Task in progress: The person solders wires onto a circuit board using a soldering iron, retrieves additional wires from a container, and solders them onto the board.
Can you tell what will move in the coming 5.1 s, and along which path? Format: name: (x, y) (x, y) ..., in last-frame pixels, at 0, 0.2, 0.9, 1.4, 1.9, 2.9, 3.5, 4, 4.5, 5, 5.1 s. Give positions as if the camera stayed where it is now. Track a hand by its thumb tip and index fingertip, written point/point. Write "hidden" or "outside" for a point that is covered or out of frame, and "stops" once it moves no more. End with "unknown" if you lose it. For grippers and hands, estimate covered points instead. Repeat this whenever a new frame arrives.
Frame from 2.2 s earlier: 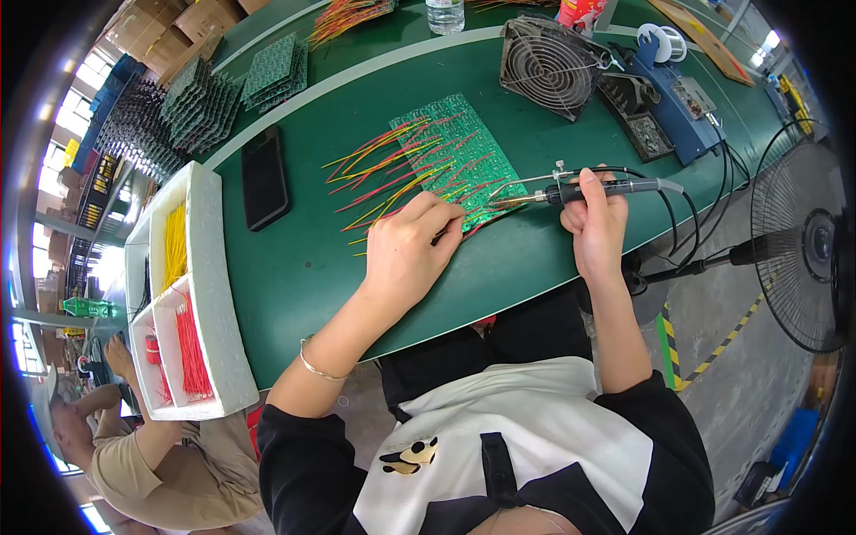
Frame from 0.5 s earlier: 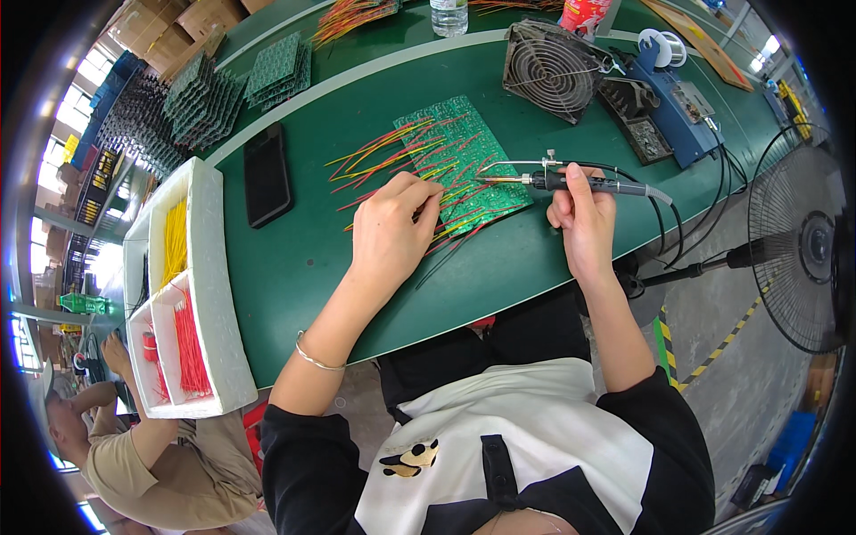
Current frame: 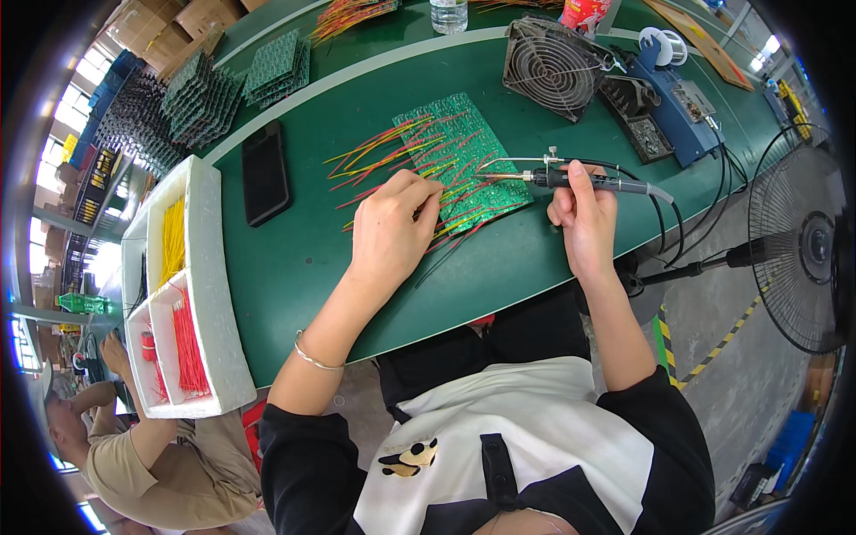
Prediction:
soldering iron with solder feeder: (564, 178) (564, 179) (563, 181) (584, 194) (563, 187) (563, 184) (563, 184) (563, 184) (564, 184) (566, 185) (572, 186)
right hand: (577, 164)/(566, 173) (575, 164)/(565, 174) (574, 166)/(564, 173) (594, 182)/(589, 191) (572, 172)/(569, 183) (575, 170)/(568, 181) (574, 169)/(565, 180) (575, 170)/(566, 182) (576, 169)/(568, 181) (579, 170)/(574, 182) (586, 172)/(578, 182)

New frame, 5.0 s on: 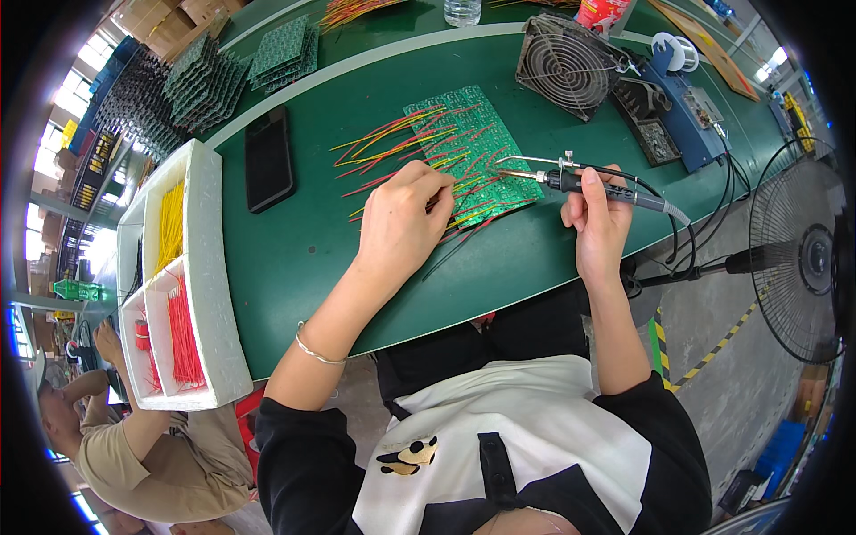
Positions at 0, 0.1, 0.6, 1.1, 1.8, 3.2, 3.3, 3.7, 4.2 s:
soldering iron with solder feeder: (578, 183) (584, 185) (600, 196) (589, 200) (584, 200) stops
left hand: (446, 189)/(447, 182) (445, 188)/(446, 177) (464, 213)/(467, 208) (454, 219)/(452, 220) (444, 219)/(445, 216) (456, 219)/(458, 221) (457, 218)/(459, 219) (462, 210)/(462, 209) (460, 211)/(463, 211)
right hand: (592, 170)/(585, 181) (598, 172)/(589, 181) (620, 182)/(604, 191) (602, 181)/(594, 196) (598, 185)/(593, 198) stops

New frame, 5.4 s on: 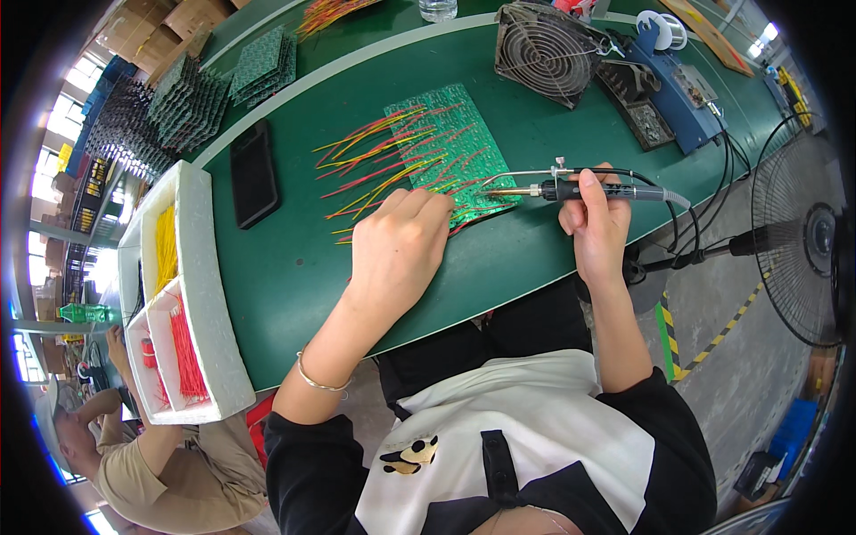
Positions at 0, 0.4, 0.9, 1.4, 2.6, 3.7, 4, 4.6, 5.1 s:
soldering iron with solder feeder: (574, 190) (585, 178) (585, 178) (586, 177) hidden (584, 177) (589, 155) (561, 71) (556, 82)
bunch of thin black wires: hidden hidden hidden hidden (131, 250) (101, 253) (102, 155) (382, 95) (339, 110)
right hand: (586, 172)/(577, 186) (603, 165)/(589, 170) stops

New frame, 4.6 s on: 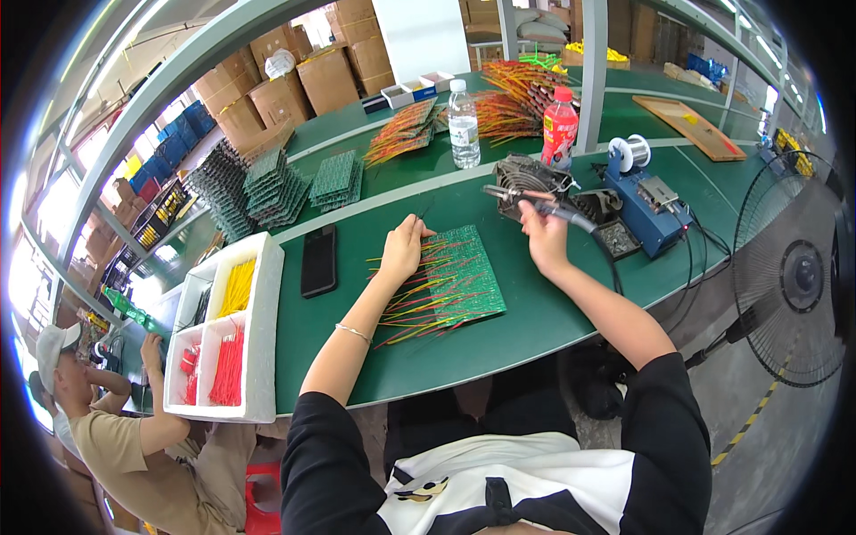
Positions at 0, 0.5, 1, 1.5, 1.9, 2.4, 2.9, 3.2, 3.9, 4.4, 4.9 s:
soldering iron with solder feeder: (542, 206) (534, 215) (525, 219) (524, 219) (523, 234) (526, 235) (522, 237) (522, 239) (520, 238) (527, 235) (534, 230)
bunch of thin black wires: (419, 223) (388, 230) (402, 264) (397, 260) (416, 263) (430, 266) (426, 266) (427, 265) (428, 266) (429, 265) (412, 255)
left hand: (422, 221)/(421, 232) (395, 240)/(397, 238) (420, 256)/(415, 258) (415, 253)/(413, 260) (430, 259)/(427, 261) (442, 267)/(441, 268) (441, 265)/(439, 265) (441, 265)/(440, 265) (441, 265)/(439, 266) (442, 264)/(439, 266) (410, 245)/(412, 252)
right hand: (523, 207)/(526, 203) (526, 217)/(527, 215) (525, 217)/(526, 217) (521, 220)/(525, 218) (525, 222)/(526, 229) (530, 223)/(534, 231) (524, 226)/(529, 232) (524, 226)/(529, 233) (523, 223)/(527, 233) (532, 220)/(531, 229) (537, 216)/(542, 227)

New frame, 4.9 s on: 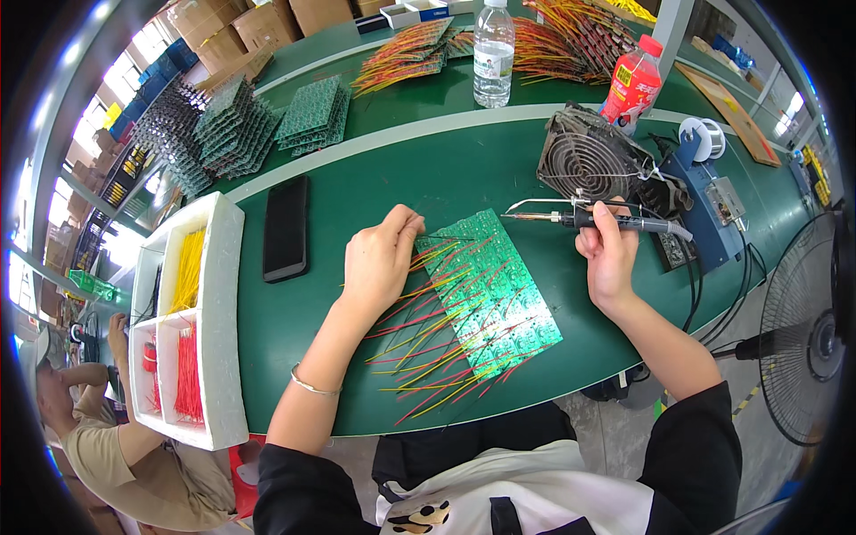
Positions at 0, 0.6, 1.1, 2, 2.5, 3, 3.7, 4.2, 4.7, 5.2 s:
soldering iron with solder feeder: (591, 219) (595, 212) (590, 219) (589, 215) (576, 224) (576, 244) stops
bunch of thin black wires: (416, 233) (426, 239) (438, 238) (351, 211) (427, 255) (433, 269) stops
left hand: (415, 219)/(415, 227) (439, 244)/(434, 236) (439, 243)/(440, 237) (352, 214)/(349, 205) (445, 252)/(433, 253) (448, 268)/(451, 266) (454, 270)/(450, 272) (453, 271)/(449, 271) stops
right hand: (599, 203)/(601, 218) (603, 200)/(606, 212) (600, 202)/(598, 212) (597, 201)/(598, 213) (584, 212)/(583, 219) (583, 228)/(595, 241) (581, 236)/(594, 248) unknown

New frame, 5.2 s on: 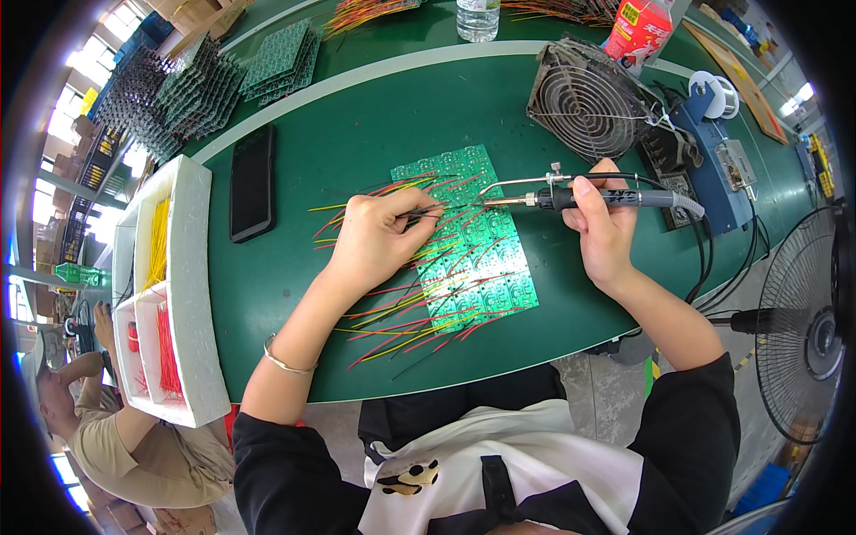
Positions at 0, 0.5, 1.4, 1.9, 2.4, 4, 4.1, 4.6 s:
soldering iron with solder feeder: (570, 198) (569, 197) (572, 181) (573, 172) (593, 203) (582, 228) (582, 226) (594, 221)
bunch of thin black wires: (413, 215) (415, 214) (416, 216) (331, 178) (418, 230) (421, 252) (420, 250) (395, 241)
left hand: (429, 216)/(430, 211) (429, 216)/(428, 214) (433, 217)/(428, 217) (366, 163)/(360, 154) (436, 235)/(429, 236) (436, 256)/(430, 260) (436, 253)/(430, 256) (415, 239)/(410, 237)

